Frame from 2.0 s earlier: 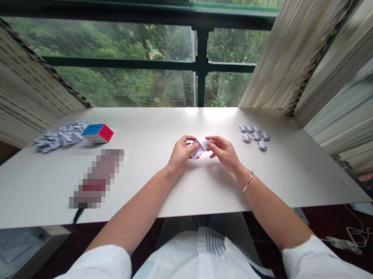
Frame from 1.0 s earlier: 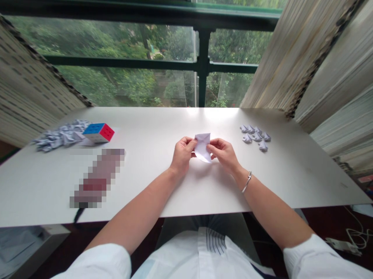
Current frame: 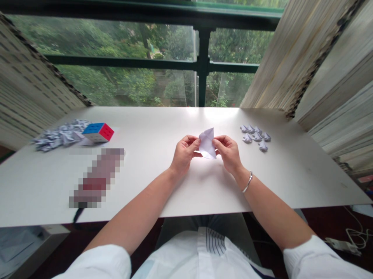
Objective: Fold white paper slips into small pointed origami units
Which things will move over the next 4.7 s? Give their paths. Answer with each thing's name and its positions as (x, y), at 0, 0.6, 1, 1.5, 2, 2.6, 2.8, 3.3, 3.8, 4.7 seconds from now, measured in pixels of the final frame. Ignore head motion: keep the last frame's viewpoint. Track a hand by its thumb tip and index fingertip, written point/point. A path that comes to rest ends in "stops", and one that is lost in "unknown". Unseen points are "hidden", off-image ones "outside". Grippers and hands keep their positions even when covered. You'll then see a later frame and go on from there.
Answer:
white origami paper slip: (207, 144) (209, 147) (208, 152) (205, 156) (205, 152) (205, 147) (204, 147) (203, 148) (204, 153) (204, 152)
left hand: (202, 140)/(198, 141) (207, 147)/(204, 145) (208, 148)/(200, 142) (206, 146)/(203, 147) (205, 144)/(199, 142) (203, 142)/(198, 143) (199, 139)/(197, 141) (200, 140)/(197, 140) (205, 143)/(203, 145) (204, 147)/(203, 142)
right hand: (213, 140)/(214, 142) (212, 141)/(212, 142) (208, 146)/(207, 144) (206, 148)/(206, 143) (206, 148)/(206, 142) (208, 145)/(208, 147) (207, 145)/(207, 147) (209, 146)/(208, 144) (208, 146)/(209, 147) (208, 147)/(207, 148)

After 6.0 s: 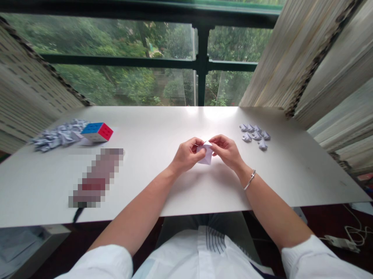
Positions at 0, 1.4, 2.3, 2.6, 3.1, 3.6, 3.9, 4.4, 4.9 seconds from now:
white origami paper slip: (207, 154) (205, 152) (205, 149) (205, 145) (210, 142) (206, 142) (205, 142) stops
left hand: (206, 151)/(205, 148) (204, 147)/(203, 145) (206, 145)/(203, 145) (204, 144)/(203, 141) (208, 148)/(207, 146) (207, 144)/(203, 143) (205, 143)/(201, 141) (202, 140)/(201, 139) (201, 139)/(199, 140)
right hand: (209, 145)/(210, 144) (210, 147)/(212, 150) (214, 138)/(215, 139) (208, 145)/(210, 144) (209, 143)/(210, 144) (207, 145)/(207, 148) (206, 150)/(205, 149) (208, 149)/(204, 147) (204, 149)/(204, 148)

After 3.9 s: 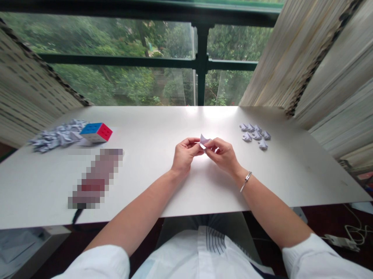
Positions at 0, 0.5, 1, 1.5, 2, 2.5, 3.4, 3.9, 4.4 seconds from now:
white origami paper slip: (205, 142) (205, 141) (203, 141) (204, 143) (202, 140) (204, 144) (205, 143) (204, 145) (206, 154)

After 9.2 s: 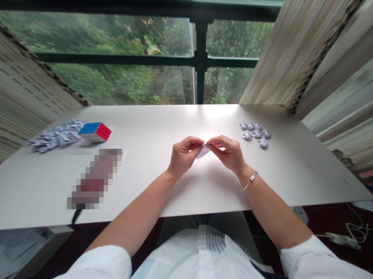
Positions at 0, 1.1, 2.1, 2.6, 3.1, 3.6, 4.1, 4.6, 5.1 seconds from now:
white origami paper slip: (203, 150) (204, 153) (205, 156) (205, 159) (205, 160) (204, 160) (207, 152) (205, 152) (203, 151)
left hand: (205, 147)/(203, 144) (206, 148)/(205, 147) (207, 146)/(204, 147) (209, 148)/(206, 148) (207, 148)/(205, 149) (206, 147)/(201, 149) (198, 136)/(199, 140) (204, 144)/(202, 145) (200, 141)/(198, 144)
right hand: (209, 147)/(207, 145) (209, 147)/(207, 146) (206, 147)/(206, 147) (204, 150)/(206, 152) (204, 150)/(206, 153) (202, 149)/(205, 153) (206, 144)/(209, 148) (206, 144)/(207, 148) (205, 147)/(206, 148)

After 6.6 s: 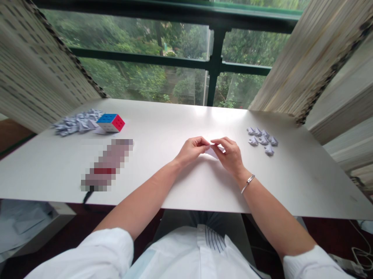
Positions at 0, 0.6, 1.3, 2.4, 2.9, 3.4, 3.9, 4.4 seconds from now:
white origami paper slip: (212, 150) (208, 149) (205, 155) (210, 155) stops
left hand: (212, 147)/(209, 147) (208, 140)/(206, 140) (210, 143)/(209, 142) (215, 147)/(209, 145) (214, 146)/(207, 144) (215, 147)/(210, 144) (215, 146)/(208, 144) (214, 145)/(207, 142)

